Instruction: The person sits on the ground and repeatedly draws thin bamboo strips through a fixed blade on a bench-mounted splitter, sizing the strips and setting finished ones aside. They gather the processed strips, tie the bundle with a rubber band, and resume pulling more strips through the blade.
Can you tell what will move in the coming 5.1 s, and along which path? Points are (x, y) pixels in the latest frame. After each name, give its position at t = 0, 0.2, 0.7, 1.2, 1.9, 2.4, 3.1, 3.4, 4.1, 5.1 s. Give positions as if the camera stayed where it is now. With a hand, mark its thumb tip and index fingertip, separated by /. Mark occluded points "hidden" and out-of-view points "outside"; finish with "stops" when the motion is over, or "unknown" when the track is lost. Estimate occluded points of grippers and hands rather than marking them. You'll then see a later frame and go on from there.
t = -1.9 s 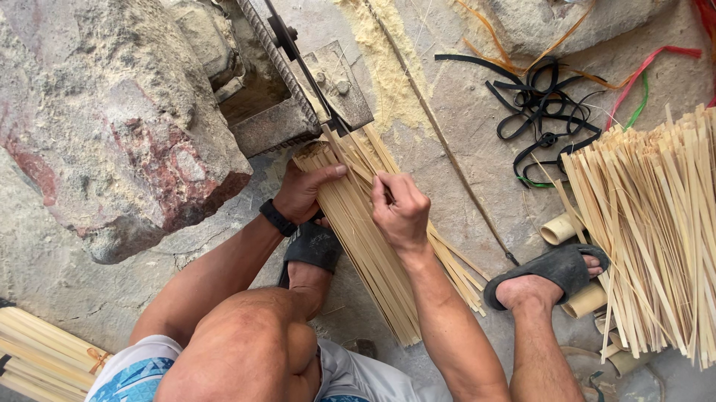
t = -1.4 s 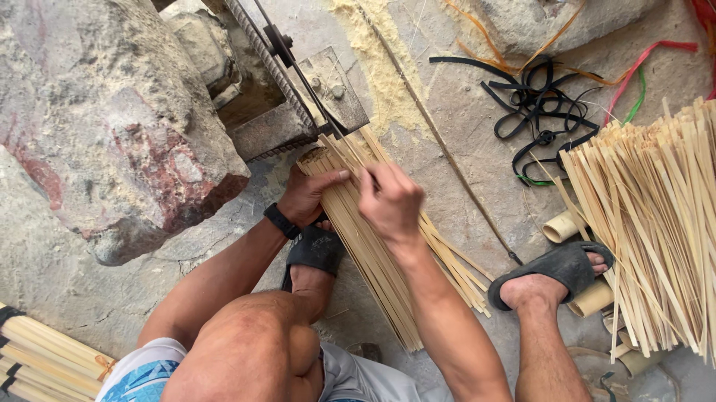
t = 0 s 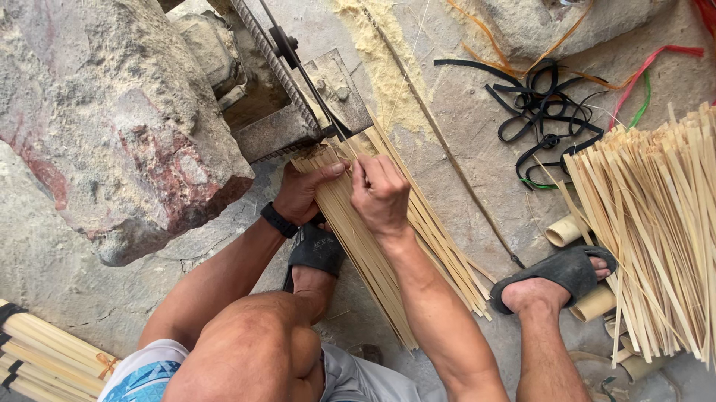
single thin bamboo strip: (358, 163) (354, 158) (371, 184) (371, 181) (371, 175) (355, 153) (384, 209) (365, 171) (375, 180) (348, 148)
right hand: (356, 163)/(358, 158) (357, 161)/(357, 154) (369, 177)/(367, 173) (378, 197)/(385, 182) (367, 170)/(370, 163) (356, 156)/(357, 153) (375, 201)/(372, 196) (358, 160)/(361, 163) (369, 175)/(368, 174) (351, 151)/(351, 156)

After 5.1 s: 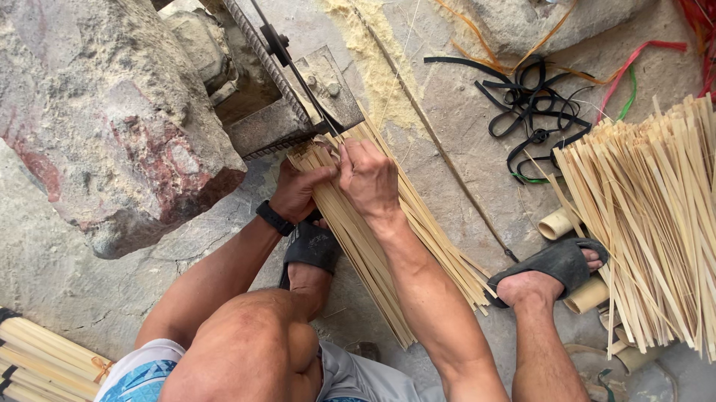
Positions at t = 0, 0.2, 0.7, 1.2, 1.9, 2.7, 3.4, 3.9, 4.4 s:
single thin bamboo strip: (341, 146) (342, 146) (344, 147) (371, 189) (362, 208) (365, 205) (366, 178) (358, 164) (365, 199)
right hand: (345, 149)/(345, 154) (367, 182)/(370, 179) (344, 151)/(345, 147) (366, 183)/(364, 178) (357, 211)/(363, 197) (364, 207)/(363, 197) (360, 171)/(362, 165) (357, 166)/(357, 163) (367, 198)/(371, 186)

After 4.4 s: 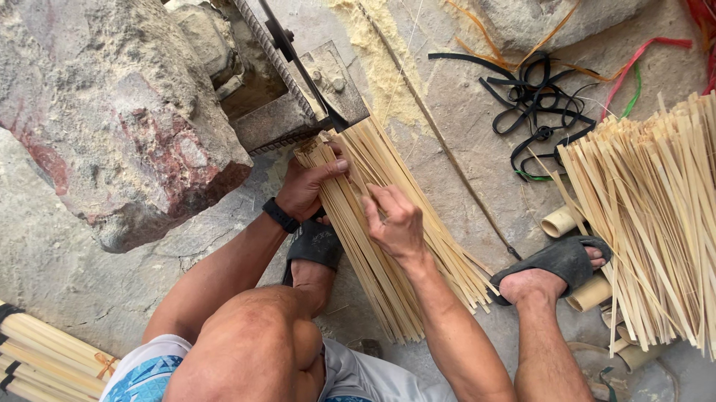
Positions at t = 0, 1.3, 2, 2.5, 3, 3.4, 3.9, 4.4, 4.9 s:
single thin bamboo strip: (368, 195) hidden (356, 156) (374, 197) (366, 168) (368, 189) (347, 146) (371, 185) hidden
right hand: (370, 194)/(374, 182) (368, 176)/(370, 168) (355, 156)/(354, 152) (370, 192)/(372, 185) (360, 166)/(362, 161) (368, 191)/(367, 184) (349, 150)/(348, 148) (368, 182)/(366, 176) (370, 188)/(373, 177)

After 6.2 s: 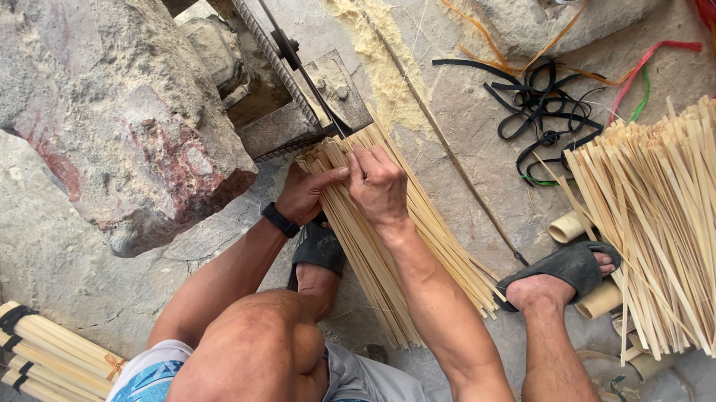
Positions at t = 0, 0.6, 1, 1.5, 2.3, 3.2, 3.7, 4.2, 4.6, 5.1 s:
single thin bamboo strip: (351, 154) (385, 196) (376, 183) (378, 182) (365, 187) (376, 176) (355, 150) (378, 185) (380, 179) (383, 177)
left hand: (342, 171)/(344, 158) (341, 171)/(342, 161) (339, 178)/(341, 162) (340, 172)/(339, 162) (330, 182)/(330, 167) (343, 170)/(341, 160) (344, 174)/(345, 162) (345, 173)/(347, 158) (346, 174)/(349, 161) (341, 176)/(346, 151)
right hand: (355, 159)/(355, 154) (380, 197)/(378, 188) (371, 173)/(370, 170) (376, 173)/(375, 175) (360, 183)/(363, 178) (370, 171)/(372, 167) (355, 154)/(355, 149) (375, 184)/(374, 181) (373, 173)/(376, 169) (380, 183)/(382, 166)

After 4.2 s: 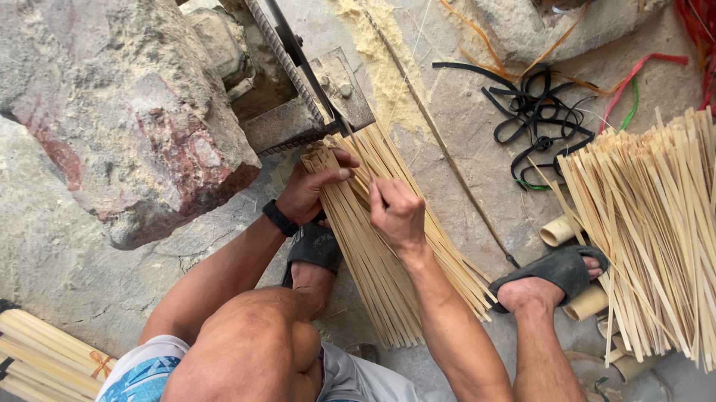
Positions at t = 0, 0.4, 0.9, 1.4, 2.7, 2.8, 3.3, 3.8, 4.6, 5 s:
single thin bamboo strip: (375, 184) (377, 179) (380, 177) (359, 157) (370, 201) (372, 193) (364, 165) (355, 151) (348, 141) (373, 186)
right hand: (372, 183)/(371, 181) (371, 173)/(374, 169) (377, 182)/(380, 166) (360, 159)/(360, 169) (368, 200)/(367, 194) (371, 194)/(371, 188) (362, 162)/(363, 160) (355, 154)/(356, 152) (347, 143)/(348, 143) (370, 185)/(366, 178)

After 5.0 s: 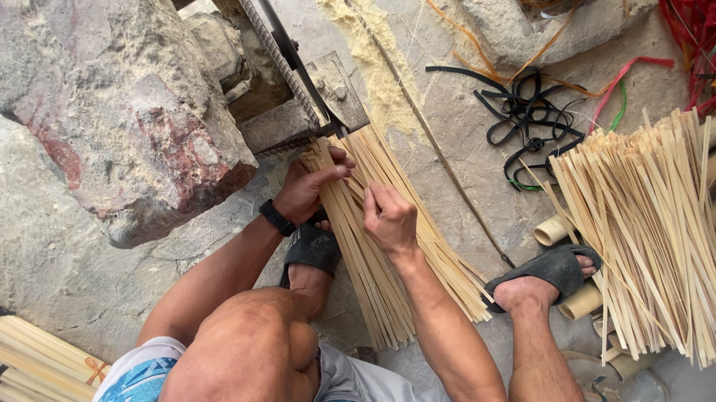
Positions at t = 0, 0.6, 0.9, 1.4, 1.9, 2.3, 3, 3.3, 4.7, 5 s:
single thin bamboo strip: (369, 188) (372, 199) (371, 197) (351, 151) (365, 176) (366, 172) (351, 155) (369, 185) (347, 152) (366, 197)
right hand: (366, 187)/(362, 180) (369, 201)/(373, 188) (369, 201)/(368, 194) (352, 156)/(351, 152) (363, 176)/(362, 167) (361, 173)/(364, 168) (351, 157)/(351, 154) (367, 187)/(366, 176) (350, 154)/(350, 152) (366, 197)/(369, 184)

